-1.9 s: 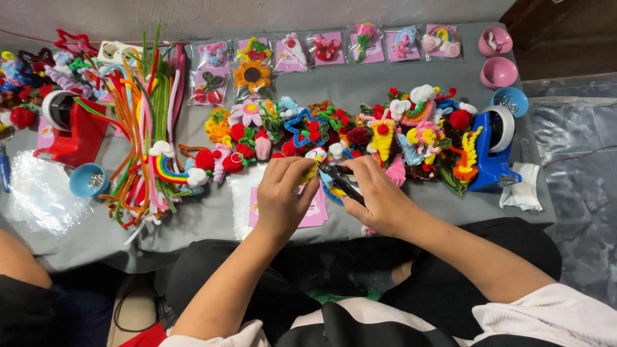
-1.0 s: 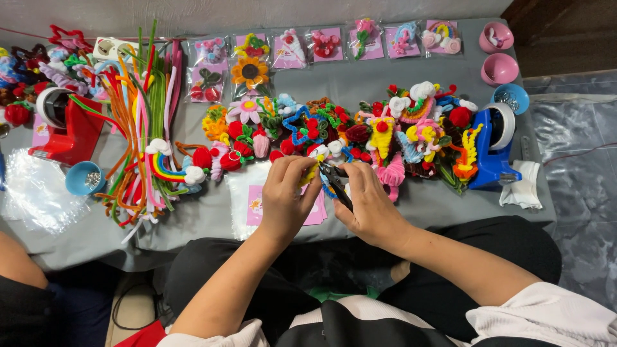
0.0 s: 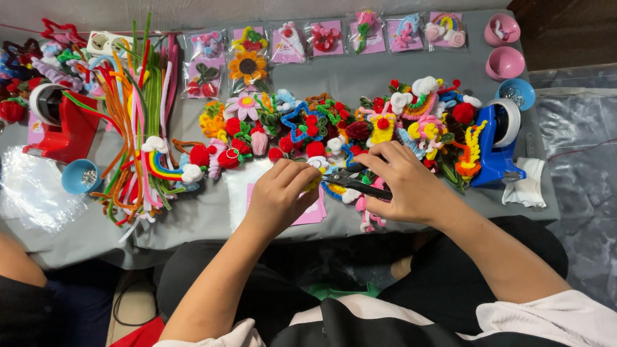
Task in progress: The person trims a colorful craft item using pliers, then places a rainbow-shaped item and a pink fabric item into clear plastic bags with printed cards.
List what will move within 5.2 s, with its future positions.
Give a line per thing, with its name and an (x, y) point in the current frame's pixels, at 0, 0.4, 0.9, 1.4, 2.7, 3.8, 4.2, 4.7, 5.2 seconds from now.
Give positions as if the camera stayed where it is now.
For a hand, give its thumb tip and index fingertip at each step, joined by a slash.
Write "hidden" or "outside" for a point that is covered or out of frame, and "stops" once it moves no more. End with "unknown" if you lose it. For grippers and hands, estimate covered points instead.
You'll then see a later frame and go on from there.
black-handled pliers: (353, 180) (353, 186) (353, 187) (355, 190) (359, 189) (346, 185) (339, 188) stops
left hand: (313, 178)/(319, 174) (314, 182)/(318, 180) (315, 185)/(319, 183) (315, 186)/(319, 184) (319, 186)/(324, 185) (312, 174)/(313, 169) (319, 174)/(319, 169) stops
right hand: (369, 198)/(355, 161) (366, 202)/(355, 165) (367, 203)/(356, 168) (370, 201)/(361, 177) (375, 205)/(364, 173) (348, 210)/(341, 179) (340, 211)/(341, 177) (339, 208)/(343, 175) (336, 211)/(339, 180)

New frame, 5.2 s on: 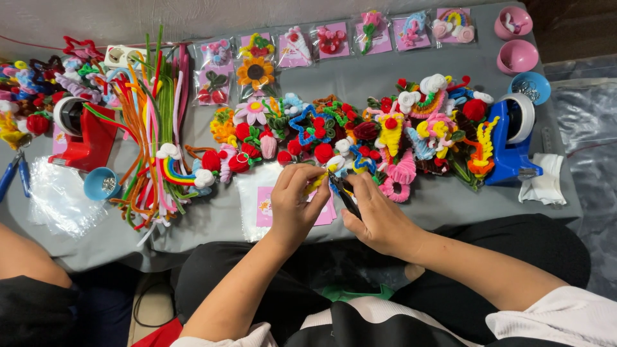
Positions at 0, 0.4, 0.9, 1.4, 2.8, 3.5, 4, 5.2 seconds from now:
black-handled pliers: (343, 192) (342, 195) (343, 196) (343, 197) (349, 196) (395, 166) (454, 208) hidden
pastel pipe-cleaner rainbow with white clouds: (318, 180) (319, 180) (320, 180) (321, 181) (321, 174) (308, 164) (306, 168) (332, 180)
left hand: (325, 177)/(324, 173) (325, 177)/(323, 173) (326, 178)/(324, 172) (327, 178)/(325, 172) (318, 174)/(318, 169) (302, 164)/(305, 157) (297, 168)/(288, 164) (319, 193)/(321, 170)
right hand: (342, 213)/(345, 181) (340, 215)/(333, 193) (337, 215)/(336, 191) (337, 214)/(334, 197) (343, 213)/(339, 195) (383, 183)/(388, 154) (450, 223)/(468, 203) (342, 181)/(338, 165)

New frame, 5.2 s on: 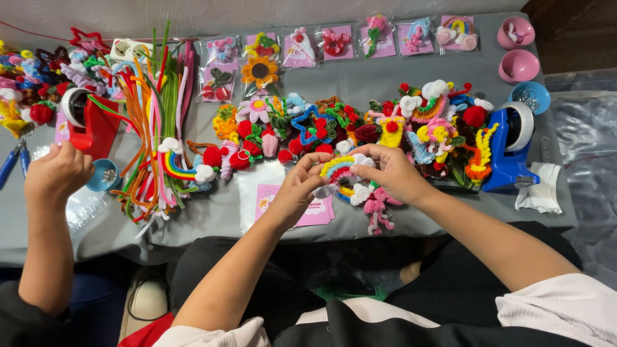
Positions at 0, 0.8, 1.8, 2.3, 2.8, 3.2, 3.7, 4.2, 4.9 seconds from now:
pastel pipe-cleaner rainbow with white clouds: (340, 170) (331, 157) (340, 167) (339, 170) (339, 172) stops
left hand: (327, 182)/(329, 160) (329, 175)/(327, 155) (342, 188)/(341, 165) (341, 189)/(339, 166) (340, 191)/(338, 163) (340, 193)/(341, 166) (341, 192)/(342, 167) (339, 188)/(340, 161) (342, 189)/(341, 168)
right hand: (350, 171)/(346, 156) (337, 177)/(342, 178) (343, 174)/(345, 175) (341, 181)/(345, 183) (342, 178)/(345, 178) (342, 180)/(349, 183) (344, 181)/(349, 183) (341, 178)/(344, 179) (345, 182)/(351, 186)

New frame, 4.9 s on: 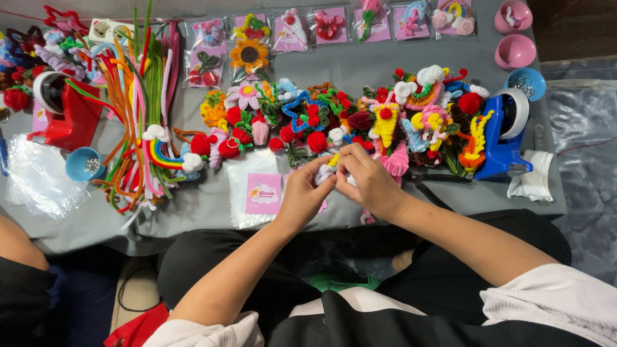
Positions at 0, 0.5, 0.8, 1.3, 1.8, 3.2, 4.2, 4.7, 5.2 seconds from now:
pastel pipe-cleaner rainbow with white clouds: (334, 166) (321, 146) (322, 148) (335, 157) (335, 155) (325, 148) (336, 154) (331, 147) (331, 147)
left hand: (336, 180)/(335, 158) (311, 161)/(308, 138) (312, 157)/(310, 140) (333, 176)/(329, 151) (326, 169)/(324, 152) (325, 161)/(325, 145) (325, 168)/(327, 159) (317, 161)/(317, 155) (317, 161)/(317, 154)
right hand: (339, 172)/(346, 177) (343, 221)/(348, 218) (348, 198)/(350, 187) (347, 160)/(345, 152) (346, 161)/(345, 153) (329, 186)/(322, 178) (347, 167)/(347, 157) (347, 164)/(337, 150) (349, 163)/(353, 157)

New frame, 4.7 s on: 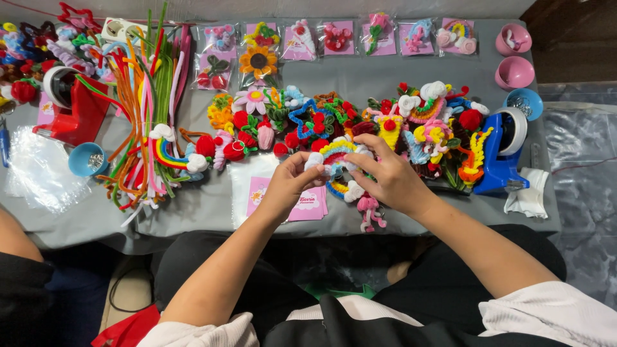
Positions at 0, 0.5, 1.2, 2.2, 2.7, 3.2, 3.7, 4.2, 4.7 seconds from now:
pastel pipe-cleaner rainbow with white clouds: (338, 154) (338, 154) (342, 157) (337, 150) (323, 140) (323, 142) (340, 148) (329, 159) (331, 162)
left hand: (323, 166)/(323, 161) (323, 167)/(323, 160) (329, 170)/(326, 163) (318, 159)/(321, 147) (303, 149)/(304, 138) (301, 154)/(303, 140) (320, 160)/(322, 144) (335, 161)/(332, 152) (336, 163)/(333, 156)
right hand: (353, 171)/(344, 157) (355, 170)/(360, 165) (357, 157)/(365, 141) (352, 166)/(356, 146) (349, 186)/(348, 177) (350, 182)/(356, 205) (361, 159)/(361, 146) (349, 164)/(346, 162) (354, 161)/(356, 165)

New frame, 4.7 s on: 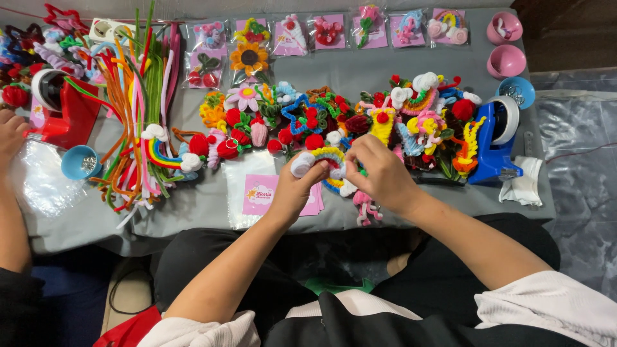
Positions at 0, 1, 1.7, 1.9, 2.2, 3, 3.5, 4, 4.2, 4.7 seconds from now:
pastel pipe-cleaner rainbow with white clouds: (324, 161) (327, 154) (328, 150) (335, 142) (337, 142) (339, 141) (350, 122) (343, 127) (339, 123) (331, 146)
clear plastic bag with pink card: (259, 192) (259, 192) (259, 192) (259, 192) (259, 192) (259, 192) (262, 179) (319, 170) (323, 172) (326, 173)
left hand: (329, 161)/(326, 154) (316, 155)/(318, 149) (283, 147)/(283, 139) (245, 150)/(241, 146) (244, 151)/(242, 148) (239, 150)/(238, 147) (266, 150)/(262, 148) (303, 153)/(302, 152) (301, 149)/(299, 149) (306, 148)/(301, 139)
right hand: (347, 159)/(349, 162) (346, 153)/(342, 151) (349, 148)/(346, 149) (358, 143)/(355, 144) (359, 140)/(357, 143) (359, 140)/(356, 142) (372, 128)/(372, 123) (367, 139)/(353, 138) (358, 169)/(343, 140) (340, 160)/(341, 162)

